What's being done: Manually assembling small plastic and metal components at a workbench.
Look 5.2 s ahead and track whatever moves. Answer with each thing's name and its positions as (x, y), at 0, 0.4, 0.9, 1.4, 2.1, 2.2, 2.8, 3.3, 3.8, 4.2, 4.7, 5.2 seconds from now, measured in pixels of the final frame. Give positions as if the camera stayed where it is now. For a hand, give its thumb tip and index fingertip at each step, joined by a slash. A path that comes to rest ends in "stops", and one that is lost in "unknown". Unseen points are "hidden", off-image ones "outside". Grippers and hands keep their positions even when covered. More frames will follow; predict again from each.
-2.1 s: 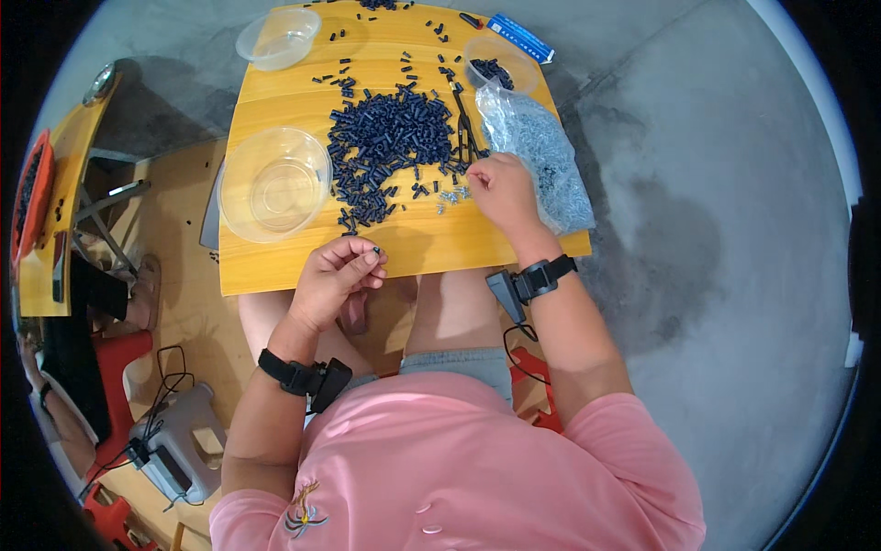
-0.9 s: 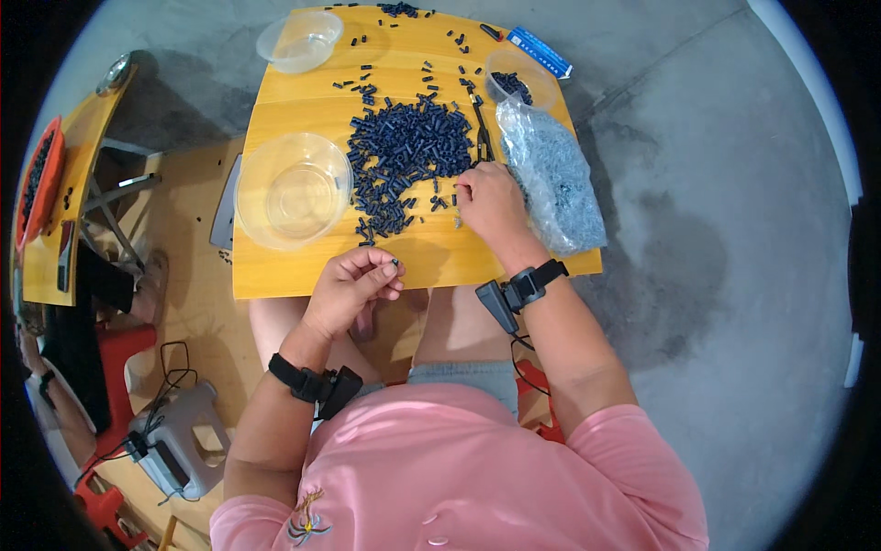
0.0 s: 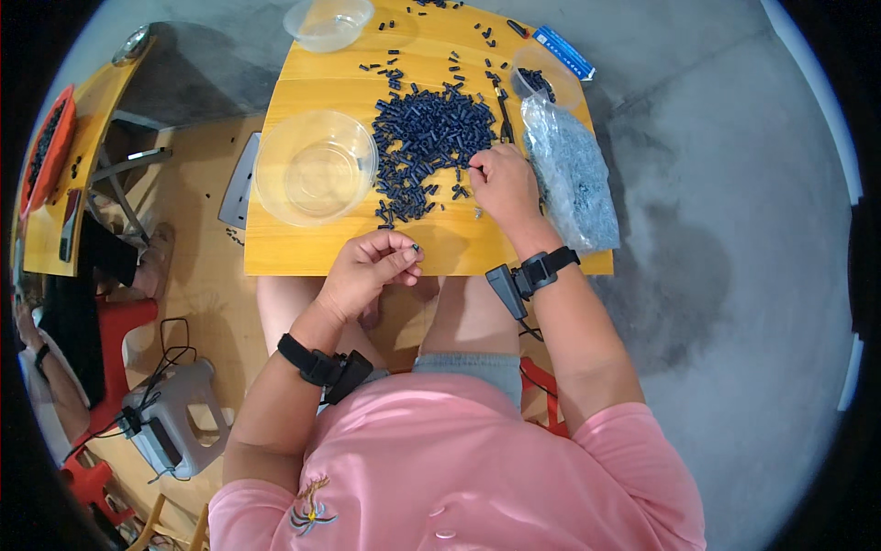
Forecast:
right hand: (476, 170)/(478, 168) (467, 173)/(472, 177) (456, 158)/(459, 161) (434, 148)/(435, 147) (451, 171)/(453, 172) (451, 188)/(454, 189) (442, 239)/(439, 234) (438, 186)/(441, 184) (432, 180)/(435, 175) (428, 175)/(430, 174) (434, 170)/(436, 169) (479, 243)/(480, 244)

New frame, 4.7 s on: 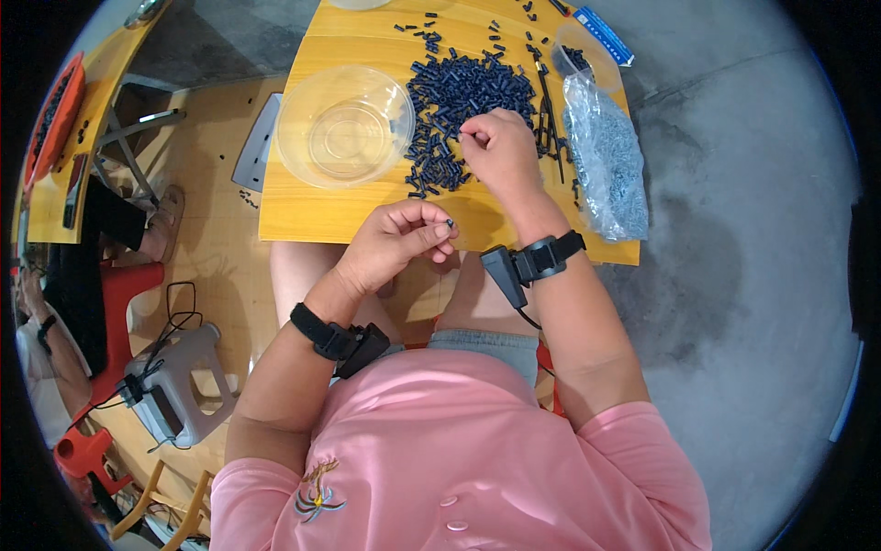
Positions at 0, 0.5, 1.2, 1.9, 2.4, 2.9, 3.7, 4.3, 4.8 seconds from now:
small dark blue plastic piece with metal insert: (443, 220) (435, 218) (438, 217) (444, 218) (441, 218) (445, 223) (445, 221) (447, 229) (442, 255)
small dark blue plastic clip half: (503, 156) (503, 156) (503, 156) (503, 156) (503, 156) (503, 156) (503, 154) (459, 245) (455, 273)
right hand: (469, 138)/(471, 138) (510, 219)/(511, 220) (509, 225)/(508, 222) (522, 195)/(521, 190) (499, 197)/(499, 195) (523, 158)/(524, 157) (510, 159)/(512, 158) (465, 248)/(471, 241) (455, 274)/(460, 262)

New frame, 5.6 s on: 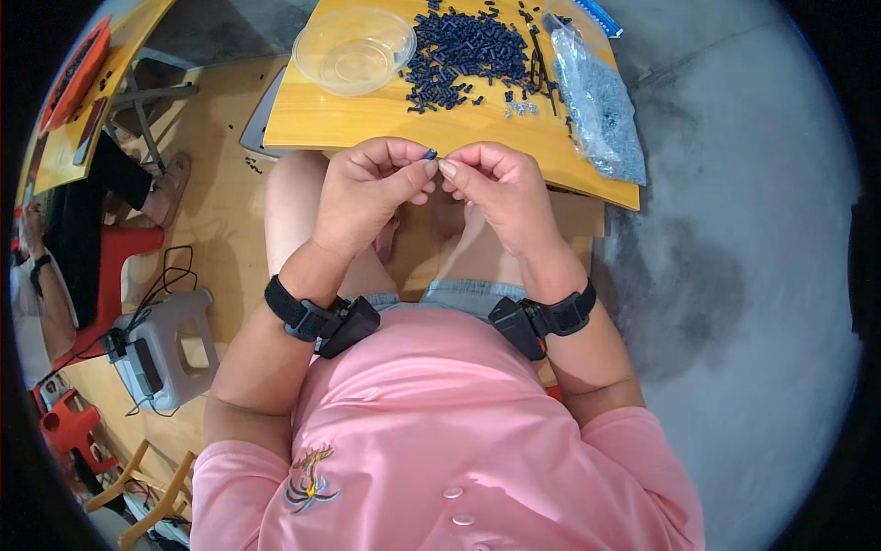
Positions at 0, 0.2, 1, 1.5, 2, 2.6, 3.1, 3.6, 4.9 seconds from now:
small dark blue plastic piece with metal insert: (429, 154) (435, 158) (438, 162) (440, 165) (442, 167) (448, 176) (440, 166) (425, 152) (421, 161)
small dark blue plastic clip half: (440, 163) (451, 163) (449, 154) (450, 158) (446, 160) (452, 169) (443, 159) (425, 144) (423, 154)
right hand: (445, 167)/(442, 168) (462, 160)/(458, 158) (459, 153)/(452, 142) (463, 159)/(455, 149) (459, 161)/(452, 149) (463, 169)/(456, 157) (455, 158)/(449, 146) (439, 142)/(435, 131) (436, 152)/(432, 143)

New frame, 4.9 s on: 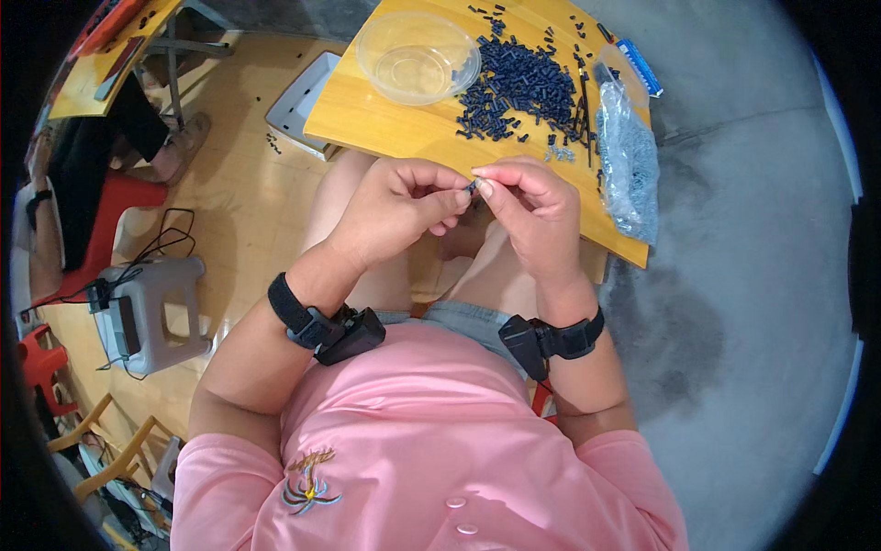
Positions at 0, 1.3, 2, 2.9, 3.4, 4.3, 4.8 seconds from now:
small dark blue plastic piece with metal insert: (468, 190) (492, 198) (498, 176) (511, 189) (512, 186) (510, 178) (512, 192)
small dark blue plastic clip half: (474, 185) (498, 193) (505, 172) (518, 185) (515, 179) (516, 174) (518, 191)
left hand: (468, 197)/(470, 193) (488, 205)/(493, 198) (496, 184)/(498, 182) (509, 198)/(513, 192) (500, 187)/(507, 189) (507, 185)/(514, 188) (509, 200)/(515, 199)
right hand: (485, 185)/(483, 175) (511, 191)/(507, 184) (518, 172)/(514, 160) (529, 182)/(529, 173) (521, 202)/(522, 180) (505, 206)/(527, 168) (508, 217)/(529, 183)

